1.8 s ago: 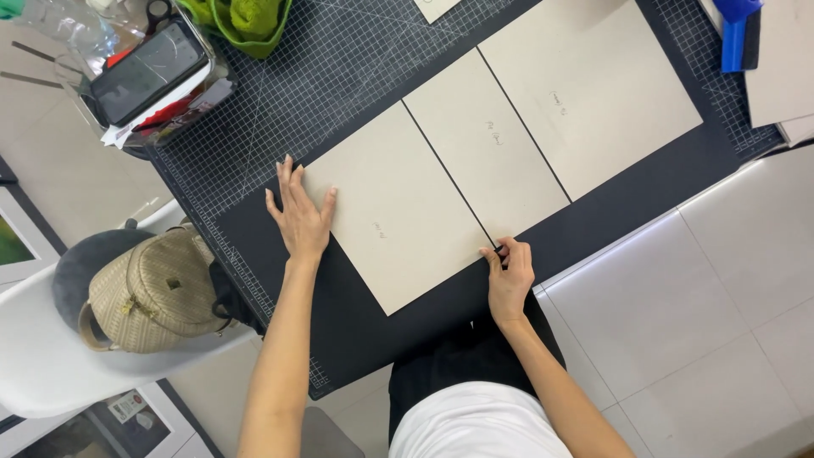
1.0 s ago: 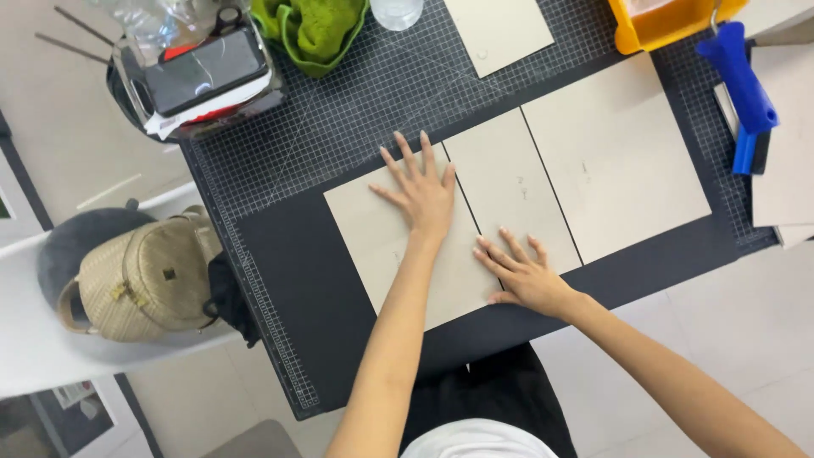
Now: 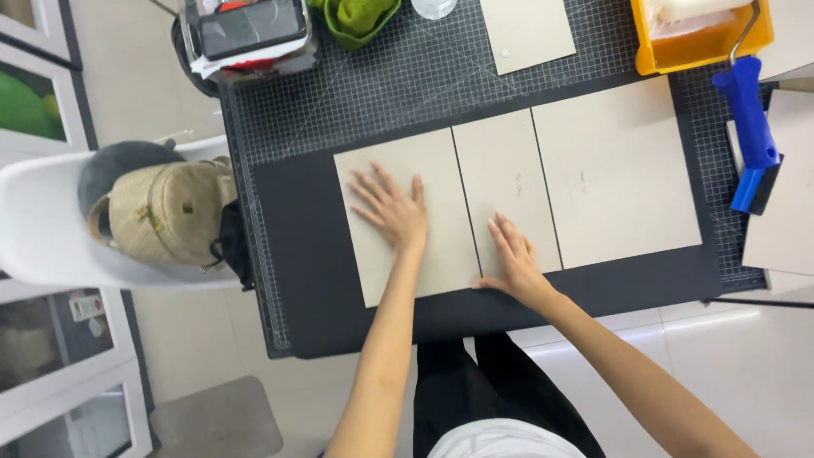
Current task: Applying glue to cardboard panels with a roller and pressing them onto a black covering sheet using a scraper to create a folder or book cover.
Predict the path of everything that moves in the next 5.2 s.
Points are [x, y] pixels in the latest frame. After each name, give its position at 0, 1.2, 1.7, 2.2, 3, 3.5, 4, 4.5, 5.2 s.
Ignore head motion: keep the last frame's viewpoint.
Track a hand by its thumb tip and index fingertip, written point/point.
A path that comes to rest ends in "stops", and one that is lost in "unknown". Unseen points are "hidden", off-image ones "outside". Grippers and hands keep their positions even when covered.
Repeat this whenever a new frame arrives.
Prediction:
black covering sheet with glued cardboard panels: [493, 214] hidden [514, 238] [521, 250] [505, 238] [512, 255] [502, 259] [496, 276] [492, 282]
right hand: [475, 288]/[488, 222] [498, 287]/[489, 256] [487, 270]/[482, 242] [492, 263]/[483, 244] [689, 223]/[727, 234] [771, 356]/[785, 354] [687, 403]/[703, 381] [658, 415]/[674, 398] [627, 423]/[648, 422]

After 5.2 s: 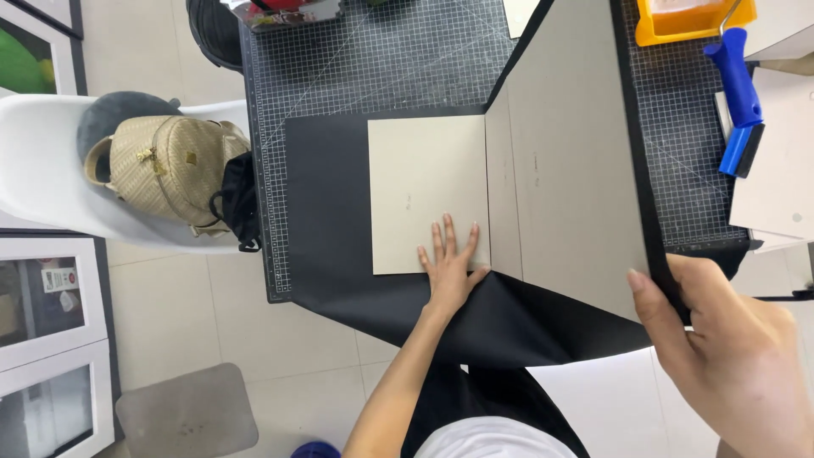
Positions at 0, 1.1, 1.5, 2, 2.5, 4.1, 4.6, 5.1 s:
black covering sheet with glued cardboard panels: [502, 214] [505, 211] [505, 211] [506, 210] [514, 214] [541, 305] outside outside
left hand: [487, 268]/[477, 223] [483, 157]/[467, 125] [481, 118]/[456, 88] [480, 113]/[450, 83] [471, 118]/[447, 92] [376, 419]/[393, 401] [490, 405]/[490, 413] outside
right hand: [644, 283]/[664, 281] [660, 291]/[675, 282] [653, 295]/[678, 290] [666, 291]/[690, 277] [778, 258]/[804, 249] outside/[419, 442] unknown

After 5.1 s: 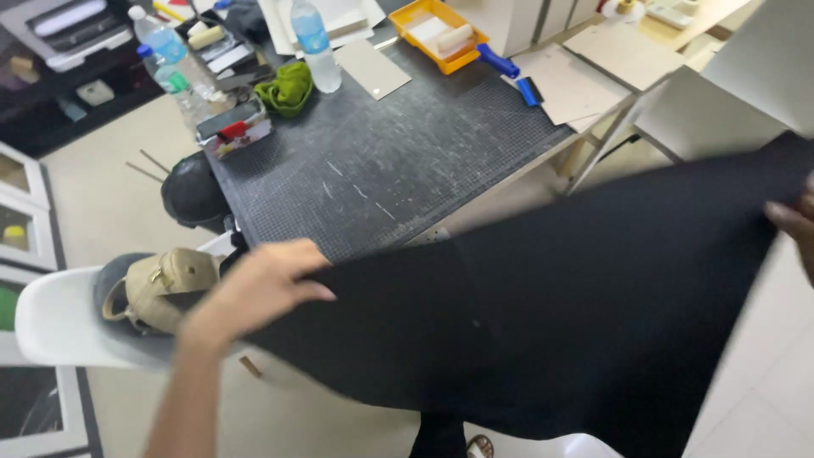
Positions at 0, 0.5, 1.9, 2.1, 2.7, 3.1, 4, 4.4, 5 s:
black covering sheet with glued cardboard panels: [534, 318] [421, 238] [383, 193] stops
blue scraper with black edge: [529, 92] [529, 92] hidden [444, 136] [393, 173] [332, 200] [321, 193] [342, 220] [372, 239]
left hand: [334, 300]/[325, 286] [270, 194]/[265, 174] [370, 176]/[354, 170] [375, 183]/[355, 173] [259, 209]/[235, 199] [294, 199]/[276, 189] [294, 201]/[276, 191] [294, 200]/[277, 191] [315, 199]/[297, 184]

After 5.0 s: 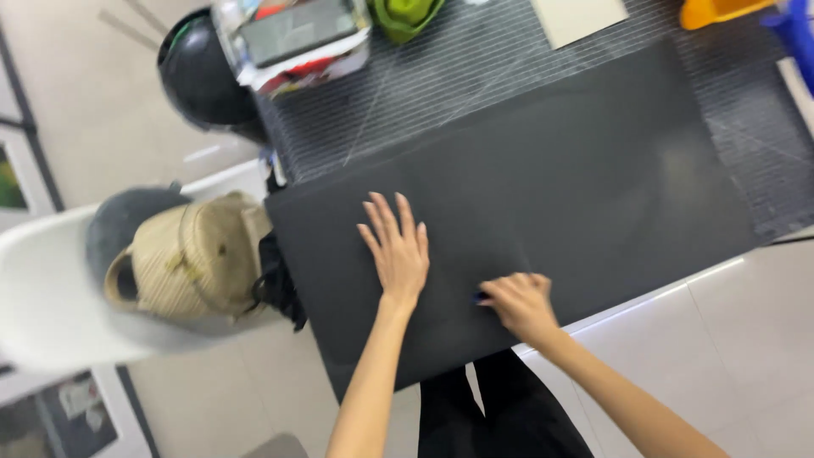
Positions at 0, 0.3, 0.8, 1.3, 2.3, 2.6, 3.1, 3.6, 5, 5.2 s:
blue scraper with black edge: [490, 296] [509, 183] [512, 193] [518, 202] [529, 258] [535, 256] [543, 209] [558, 187] [491, 143] [575, 87]
left hand: [423, 224]/[400, 194] [483, 201]/[461, 171] [483, 195]/[461, 166] [481, 197]/[461, 166] [511, 209]/[506, 176] [516, 210]/[510, 177] [510, 205]/[500, 172] [503, 204]/[487, 172] [481, 205]/[462, 171] [479, 205]/[458, 171]
right hand: [482, 291]/[481, 275] [503, 183]/[501, 160] [505, 189]/[498, 177] [520, 205]/[514, 190] [526, 260]/[556, 245] [544, 255]/[584, 236] [562, 213]/[588, 199] [558, 188]/[568, 168] [498, 144]/[504, 118] [554, 95]/[582, 73]

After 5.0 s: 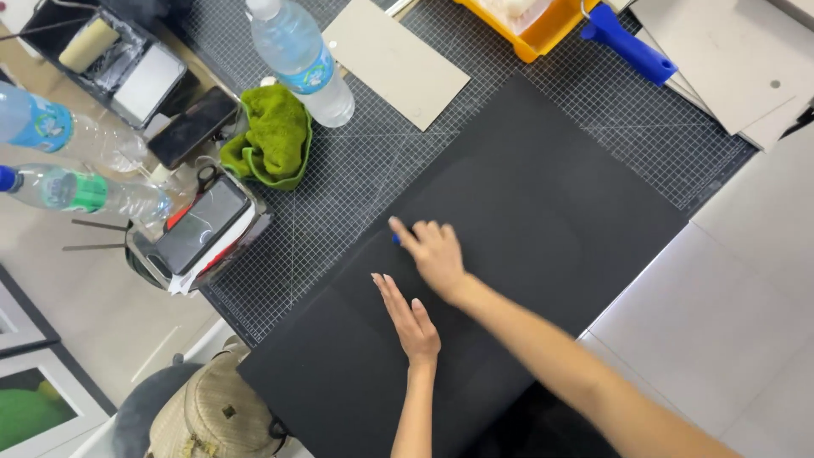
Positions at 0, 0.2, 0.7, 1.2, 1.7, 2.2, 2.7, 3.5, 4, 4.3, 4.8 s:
blue scraper with black edge: [402, 238] [453, 158] [378, 233] [422, 206] [442, 191] [508, 172] [601, 257] [486, 208] [439, 152] [440, 154] [377, 248]
left hand: [413, 302]/[385, 277] [410, 303]/[381, 279] [406, 302]/[378, 279] [424, 293]/[400, 267] [442, 288]/[416, 263] [454, 288]/[422, 260] [453, 287]/[421, 259] [455, 290]/[423, 262] [450, 290]/[431, 264] stops
right hand: [410, 234]/[402, 213] [440, 170]/[452, 146] [394, 217]/[386, 198] [445, 200]/[419, 177] [456, 189]/[436, 166] [509, 178]/[501, 153] [599, 267]/[592, 242] [490, 206]/[474, 189] [440, 157]/[424, 141] [441, 162]/[424, 148] [379, 246]/[358, 239]

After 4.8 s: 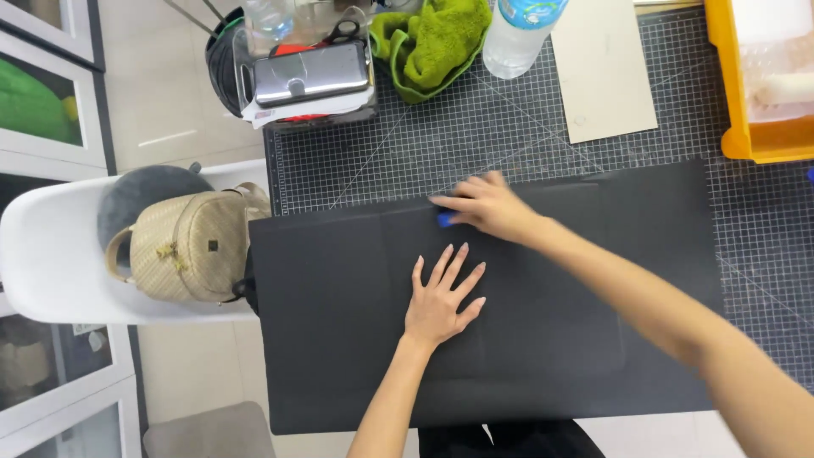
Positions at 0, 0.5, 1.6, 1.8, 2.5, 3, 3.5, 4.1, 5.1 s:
blue scraper with black edge: [450, 216] [514, 187] [623, 386] [624, 381] [445, 392] [554, 382] [473, 369] [466, 307] [530, 361]
left hand: [483, 301]/[486, 267] [484, 299]/[485, 268] [482, 304]/[486, 277] [485, 305]/[488, 279] [477, 298]/[480, 271] [439, 289]/[443, 260] [445, 289]/[443, 256] [425, 281]/[424, 252] [423, 282]/[423, 252]
right hand: [453, 217]/[439, 196] [513, 192]/[497, 172] [626, 406]/[606, 388] [624, 402]/[604, 384] [435, 412]/[423, 402] [550, 390]/[554, 368] [470, 389]/[472, 371] [460, 327]/[465, 310] [519, 350]/[540, 338]

